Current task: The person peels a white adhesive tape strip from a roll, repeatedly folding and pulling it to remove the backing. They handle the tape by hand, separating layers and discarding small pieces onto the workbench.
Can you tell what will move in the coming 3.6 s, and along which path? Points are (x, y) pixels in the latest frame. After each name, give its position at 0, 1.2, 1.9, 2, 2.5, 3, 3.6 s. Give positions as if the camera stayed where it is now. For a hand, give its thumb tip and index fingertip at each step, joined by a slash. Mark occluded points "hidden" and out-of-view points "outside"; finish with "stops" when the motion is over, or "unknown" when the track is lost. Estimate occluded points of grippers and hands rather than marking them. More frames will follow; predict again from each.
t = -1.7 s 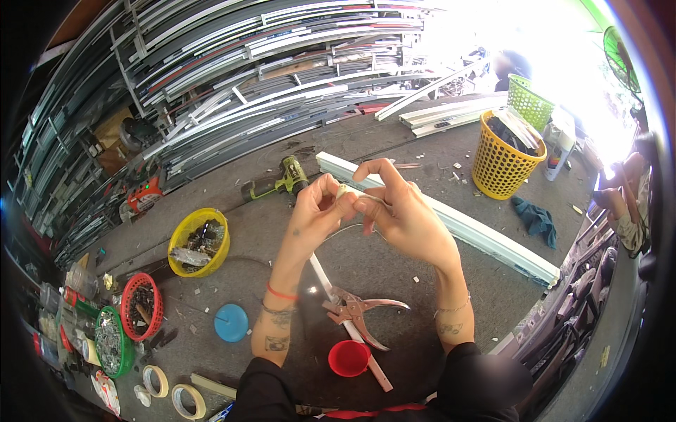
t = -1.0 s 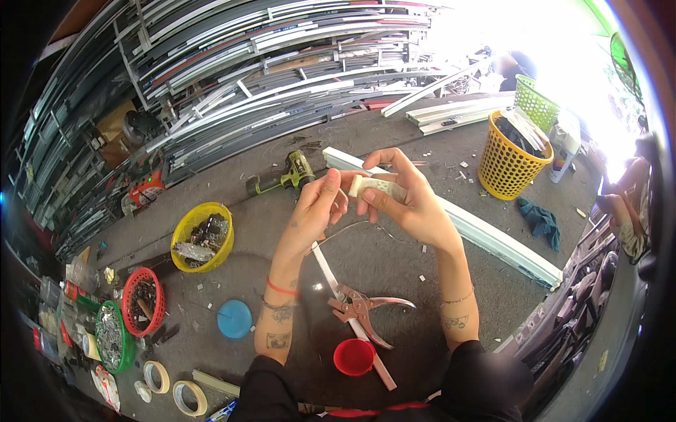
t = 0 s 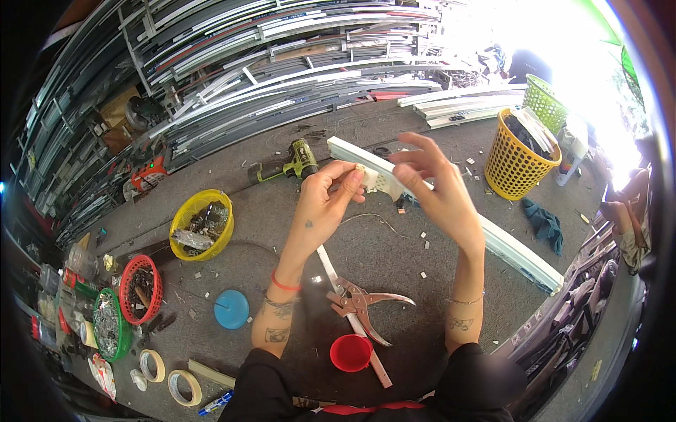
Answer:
small rolled strip of adhesive tape: (374, 179) (382, 177) (366, 183) (366, 182) (362, 177) (365, 180) (358, 186)
left hand: (360, 173)/(366, 173) (372, 191)/(366, 164) (363, 180)/(368, 175) (360, 180)/(366, 176) (365, 185)/(368, 172) (368, 188)/(365, 172) (363, 187)/(354, 184)
right hand: (393, 171)/(398, 142) (384, 183)/(389, 176) (384, 180)/(389, 177) (390, 180)/(395, 171) (373, 182)/(372, 165) (378, 186)/(380, 183) (369, 186)/(365, 192)

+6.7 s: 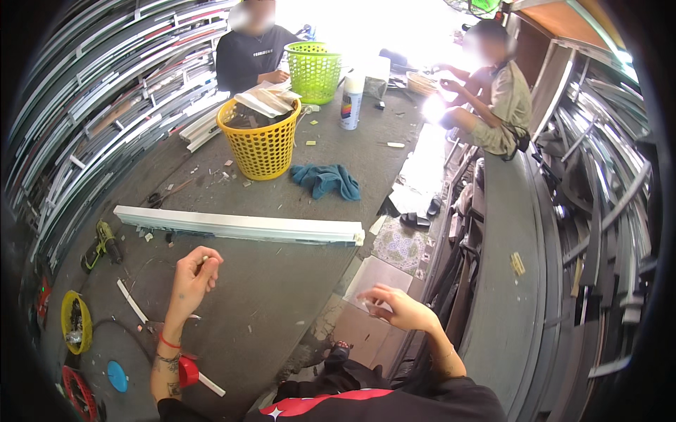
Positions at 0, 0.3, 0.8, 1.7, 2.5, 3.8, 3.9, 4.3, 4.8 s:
small rolled strip of adhesive tape: hidden hidden (183, 142) hidden (167, 186) hidden hidden hidden hidden
small white piece of tape: (369, 305) (330, 285) (256, 240) (194, 129) (180, 152) (188, 164) (185, 166) (182, 177) (190, 181)
left hand: (216, 258)/(221, 261) (233, 284)/(227, 284) (182, 128)/(196, 129) (170, 172)/(184, 167) (178, 159)/(185, 158) (188, 173)/(179, 163) (187, 174)/(177, 164) (183, 186)/(176, 186) (183, 184)/(179, 183)
right hand: (375, 313)/(360, 299) (332, 273)/(327, 268) (267, 222)/(258, 205) (202, 136)/(213, 104) (192, 168)/(184, 132) (196, 166)/(192, 158) (196, 168)/(190, 159) (194, 180)/(184, 172) (191, 176)/(189, 170)

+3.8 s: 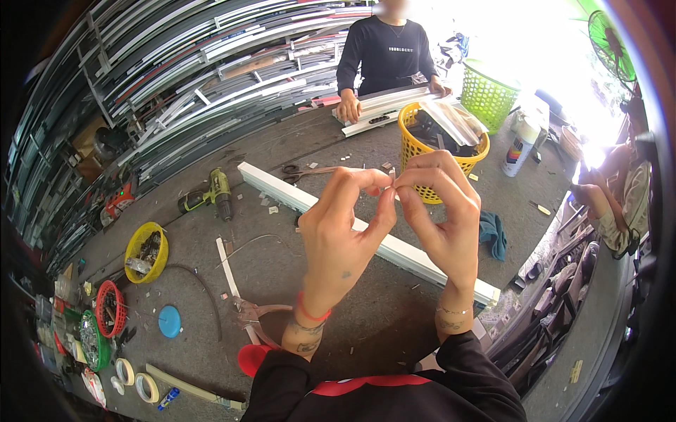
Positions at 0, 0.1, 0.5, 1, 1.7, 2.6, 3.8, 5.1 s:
small white piece of tape: (393, 188) (388, 188) (377, 197) (386, 206) (379, 203) (384, 199) (386, 201) (475, 324)
left hand: (385, 195)/(382, 181) (384, 195)/(380, 181) (371, 206)/(366, 205) (373, 204)/(370, 202) (379, 206)/(370, 203) (380, 202)/(376, 202) (377, 200)/(373, 202) (469, 330)/(469, 326)
right hand: (402, 195)/(403, 184) (400, 196)/(400, 184) (389, 206)/(385, 195) (390, 202)/(392, 195) (397, 214)/(387, 195) (391, 201)/(393, 195) (397, 199)/(395, 188) (580, 268)/(581, 254)

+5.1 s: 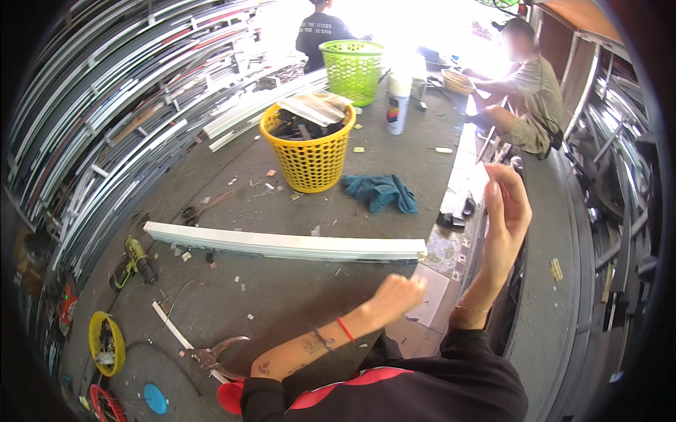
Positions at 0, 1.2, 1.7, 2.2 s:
small white piece of tape: (418, 280) (297, 191) (299, 197) (284, 196)
left hand: (415, 288)/(413, 284) (285, 192)/(293, 195) (288, 200)/(288, 203) (274, 199)/(276, 201)
right hand: (486, 184)/(482, 171) (600, 290)/(562, 347) unknown

